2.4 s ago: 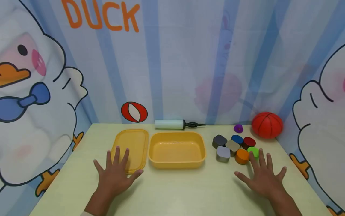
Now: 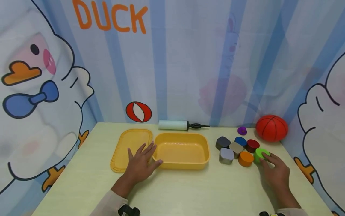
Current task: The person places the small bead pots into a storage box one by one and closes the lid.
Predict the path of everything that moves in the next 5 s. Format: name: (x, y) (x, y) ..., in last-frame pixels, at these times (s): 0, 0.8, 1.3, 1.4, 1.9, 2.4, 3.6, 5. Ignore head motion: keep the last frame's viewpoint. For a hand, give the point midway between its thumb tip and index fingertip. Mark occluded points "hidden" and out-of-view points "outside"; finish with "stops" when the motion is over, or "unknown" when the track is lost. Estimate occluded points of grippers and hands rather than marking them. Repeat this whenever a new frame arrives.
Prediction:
green round bead pot: (261, 155) (237, 144) (216, 142) (211, 141) (193, 141) (178, 141) (166, 146) (164, 145)
right hand: (256, 151) (233, 143) (213, 141) (209, 141) (192, 140) (178, 140) (166, 143) (191, 134)

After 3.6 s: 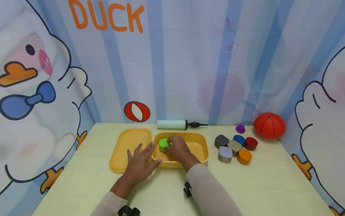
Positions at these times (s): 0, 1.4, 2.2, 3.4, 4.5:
right hand: (165, 143) (190, 133) (217, 138) (236, 149) (238, 151)

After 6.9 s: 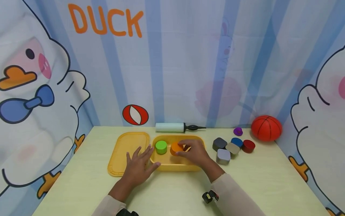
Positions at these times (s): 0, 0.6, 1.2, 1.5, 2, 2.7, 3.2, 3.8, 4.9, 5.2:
orange round bead pot: (177, 149) (170, 152) (165, 156) (161, 157) stops
right hand: (176, 145) (169, 148) (166, 154) (164, 153) (166, 152) (185, 144) (203, 142) (216, 144) (238, 142) (240, 142)

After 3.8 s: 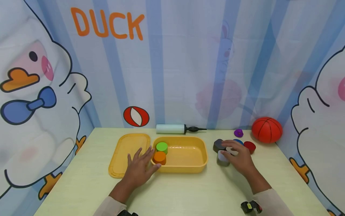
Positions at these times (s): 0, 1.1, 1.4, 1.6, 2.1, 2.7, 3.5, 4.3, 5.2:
red round bead pot: (250, 146) (250, 146) (250, 146) (250, 146) (249, 147) (249, 147) (251, 146) (239, 141) (205, 138)
right hand: (217, 145) (238, 143) (241, 143) (241, 143) (242, 144) (243, 144) (247, 142) (235, 138) (205, 137)

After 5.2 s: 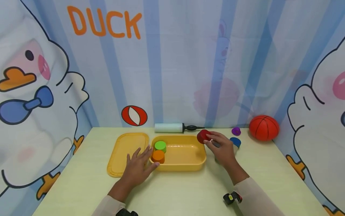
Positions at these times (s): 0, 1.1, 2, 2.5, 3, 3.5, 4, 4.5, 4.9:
red round bead pot: (203, 136) (183, 140) (174, 145) (174, 146) stops
right hand: (203, 135) (183, 138) (175, 142) (174, 144) (174, 145) (178, 141) (189, 138) (203, 137) (214, 137)

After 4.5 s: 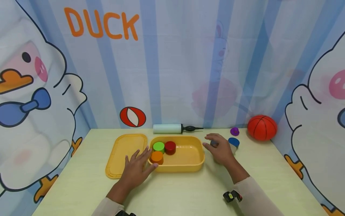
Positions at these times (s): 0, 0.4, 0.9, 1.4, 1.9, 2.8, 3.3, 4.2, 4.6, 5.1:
blue round bead pot: (234, 142) (234, 142) (234, 142) (234, 142) (234, 142) (233, 142) (233, 142) (236, 140) (234, 137) (222, 135)
right hand: (201, 138) (212, 137) (222, 138) (230, 139) (232, 141) (231, 141) (229, 141) (232, 138) (230, 135) (220, 134)

